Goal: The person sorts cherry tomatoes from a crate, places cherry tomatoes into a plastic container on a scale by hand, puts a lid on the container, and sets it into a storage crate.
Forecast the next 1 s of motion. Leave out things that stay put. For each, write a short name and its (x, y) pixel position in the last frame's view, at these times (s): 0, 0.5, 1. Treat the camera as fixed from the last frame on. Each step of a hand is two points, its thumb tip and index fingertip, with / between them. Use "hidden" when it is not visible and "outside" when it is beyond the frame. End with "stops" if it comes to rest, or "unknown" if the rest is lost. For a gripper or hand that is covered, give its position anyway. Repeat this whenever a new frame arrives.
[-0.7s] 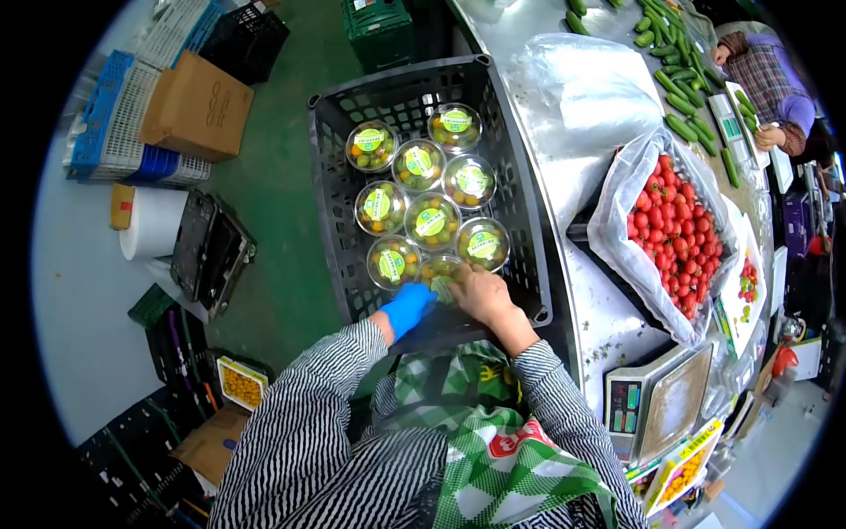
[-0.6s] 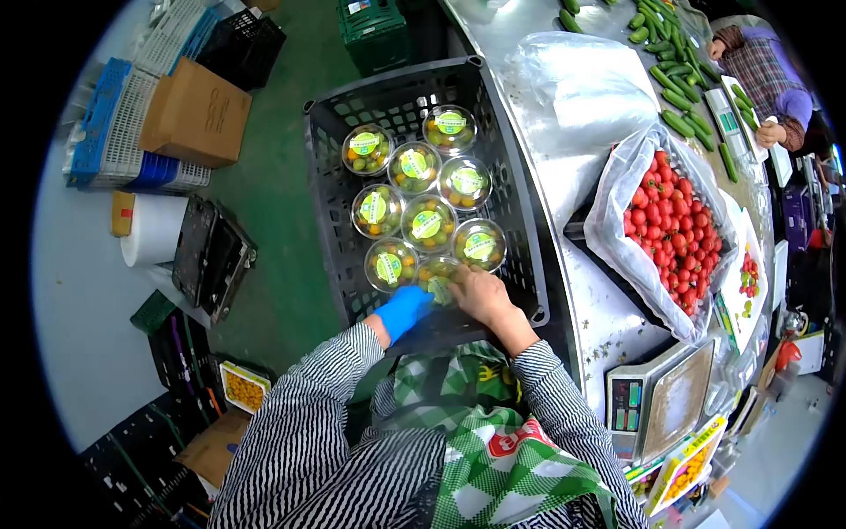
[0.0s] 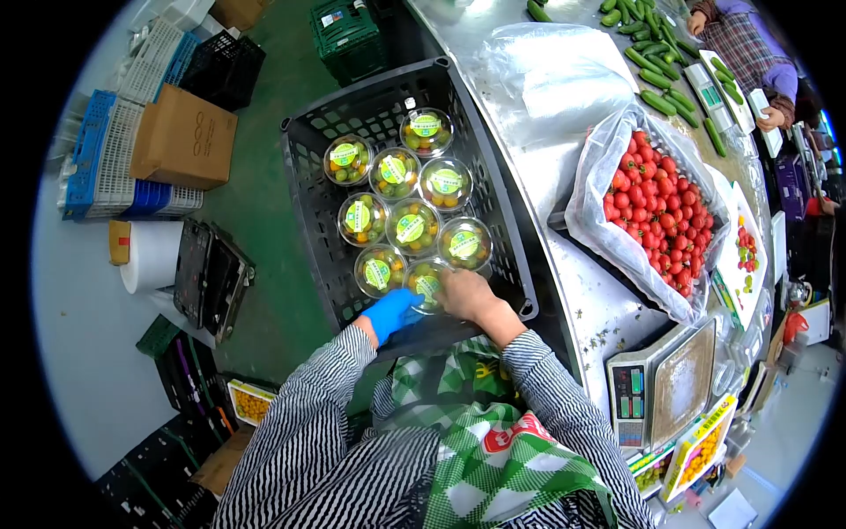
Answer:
left hand: (416, 299)/(423, 294) (422, 286)/(424, 289) (425, 277)/(432, 286)
right hand: (438, 296)/(448, 281) (436, 313)/(432, 283) (445, 281)/(458, 274)

